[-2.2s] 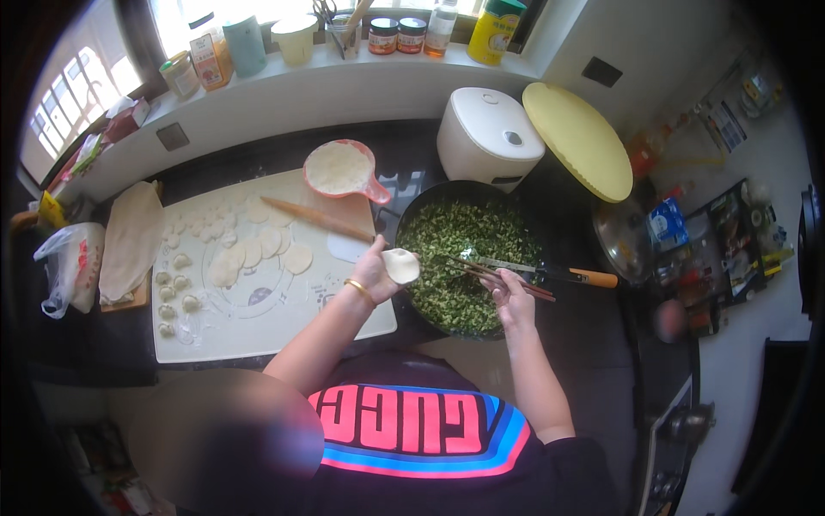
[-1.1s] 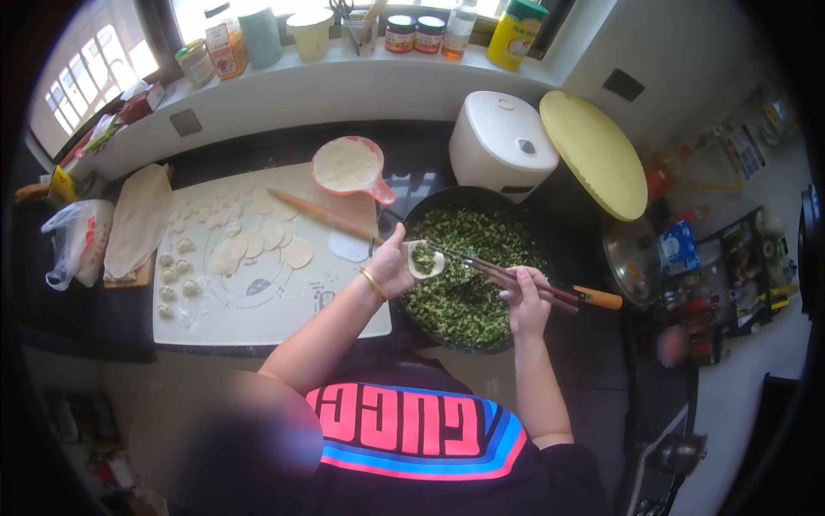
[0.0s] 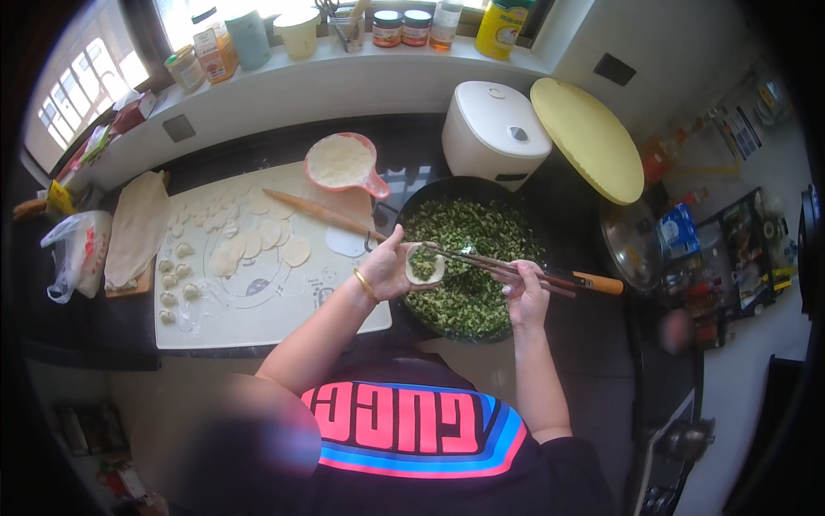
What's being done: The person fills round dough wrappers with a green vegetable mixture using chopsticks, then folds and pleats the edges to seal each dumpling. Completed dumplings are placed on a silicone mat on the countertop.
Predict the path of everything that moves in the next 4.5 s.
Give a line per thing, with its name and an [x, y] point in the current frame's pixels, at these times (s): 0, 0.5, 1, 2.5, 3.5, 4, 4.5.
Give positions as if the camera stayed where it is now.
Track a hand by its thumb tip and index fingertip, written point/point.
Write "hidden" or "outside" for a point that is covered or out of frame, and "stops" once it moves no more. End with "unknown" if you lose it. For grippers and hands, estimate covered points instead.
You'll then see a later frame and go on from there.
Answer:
round dumpling wrapper: [425, 264] [408, 262] [388, 258] [425, 268] [407, 260] [423, 265] [426, 267]
pair of dark red chopsticks: [505, 270] [502, 277] [492, 285] [501, 273] [485, 289] [461, 333] [461, 333]
left hand: [396, 223]/[436, 245] [381, 225]/[419, 243] [359, 224]/[396, 238] [398, 227]/[438, 247] [386, 227]/[419, 244] [419, 252]/[435, 247] [427, 278]/[446, 256]
right hand: [525, 264]/[518, 264] [517, 269]/[510, 271] [498, 276]/[492, 277] [519, 264]/[512, 264] [488, 292]/[486, 293] [446, 278]/[446, 267] [440, 272]/[444, 267]

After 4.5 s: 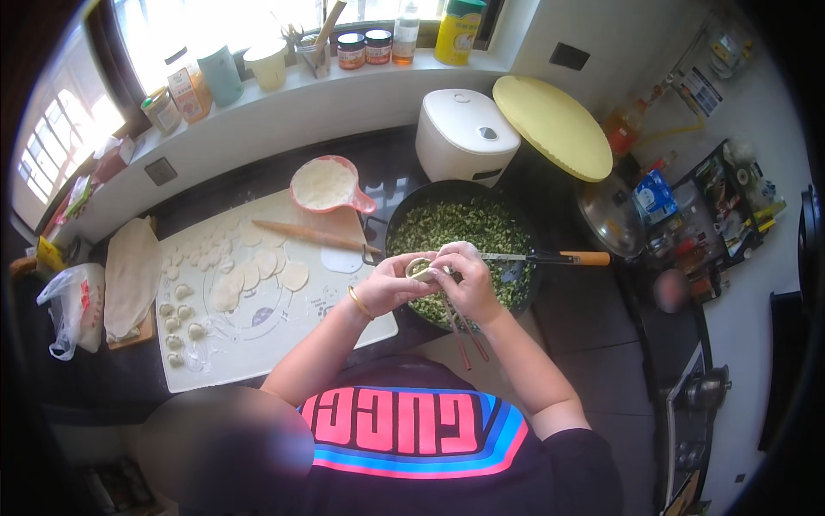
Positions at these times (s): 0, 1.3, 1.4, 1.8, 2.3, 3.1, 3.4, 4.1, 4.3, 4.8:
round dumpling wrapper: [421, 270] [428, 270] [429, 270] [435, 268] [446, 263] [451, 262] stops
left hand: [424, 280]/[438, 256] [434, 283]/[444, 251] [435, 283]/[444, 250] [439, 280]/[446, 246] [436, 267]/[444, 251] [446, 268]/[453, 250] [447, 271]/[453, 251] [450, 273]/[458, 250] [452, 273]/[460, 245] [453, 276]/[461, 234]
right hand: [436, 272]/[438, 267] [442, 274]/[444, 265] [442, 273]/[444, 265] [445, 266]/[448, 263] [457, 272]/[458, 264] [466, 267]/[467, 256] stops

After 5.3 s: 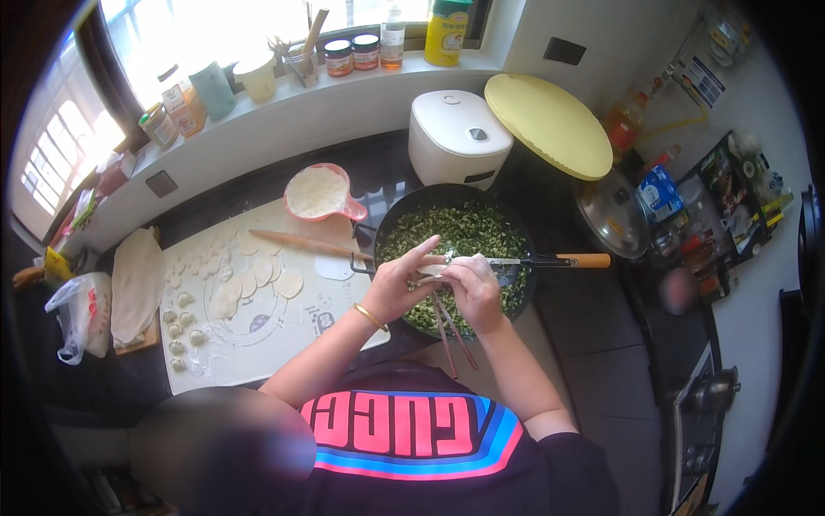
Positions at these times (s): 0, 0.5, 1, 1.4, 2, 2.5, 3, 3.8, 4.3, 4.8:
left hand: [436, 286]/[437, 234] [424, 279]/[430, 233] [431, 285]/[428, 231] [433, 283]/[428, 229] [428, 281]/[427, 229] [424, 276]/[423, 236] [427, 281]/[424, 236] [436, 290]/[426, 235] [437, 287]/[438, 254] [434, 285]/[437, 250]
right hand: [443, 279]/[444, 270] [446, 280]/[453, 268] [445, 282]/[447, 272] [444, 272]/[448, 267] [449, 277]/[454, 268] [451, 281]/[461, 275] [455, 284]/[454, 278] [454, 279]/[455, 274] [441, 277]/[443, 263] [444, 268]/[443, 265]

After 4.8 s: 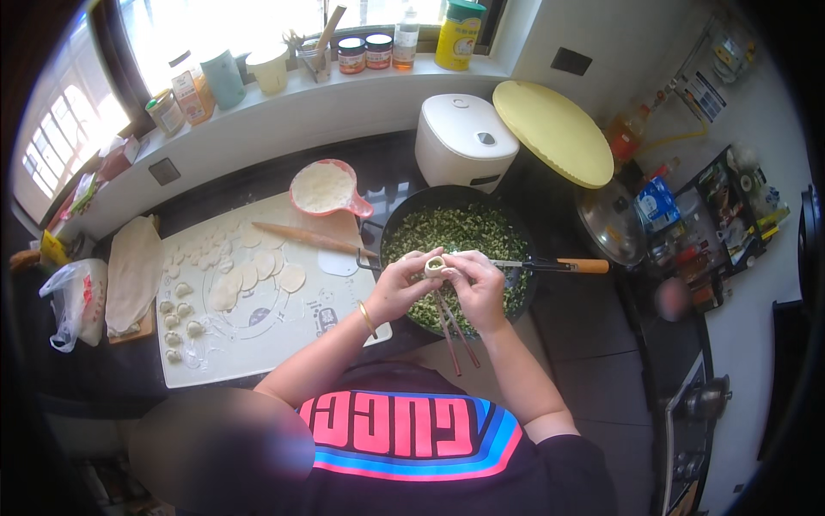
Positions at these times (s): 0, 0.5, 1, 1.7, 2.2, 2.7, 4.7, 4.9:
left hand: [440, 285]/[443, 250] [438, 281]/[442, 244] [436, 282]/[433, 234] [438, 283]/[428, 234] [434, 279]/[426, 240] [429, 282]/[420, 244] [431, 284]/[430, 252] [436, 286]/[436, 254]
right hand: [450, 268]/[450, 265] [448, 266]/[447, 261] [443, 264]/[441, 259] [434, 261]/[435, 258] [425, 264]/[427, 261] [426, 265]/[430, 263] [437, 270]/[440, 268] [434, 269]/[436, 266]

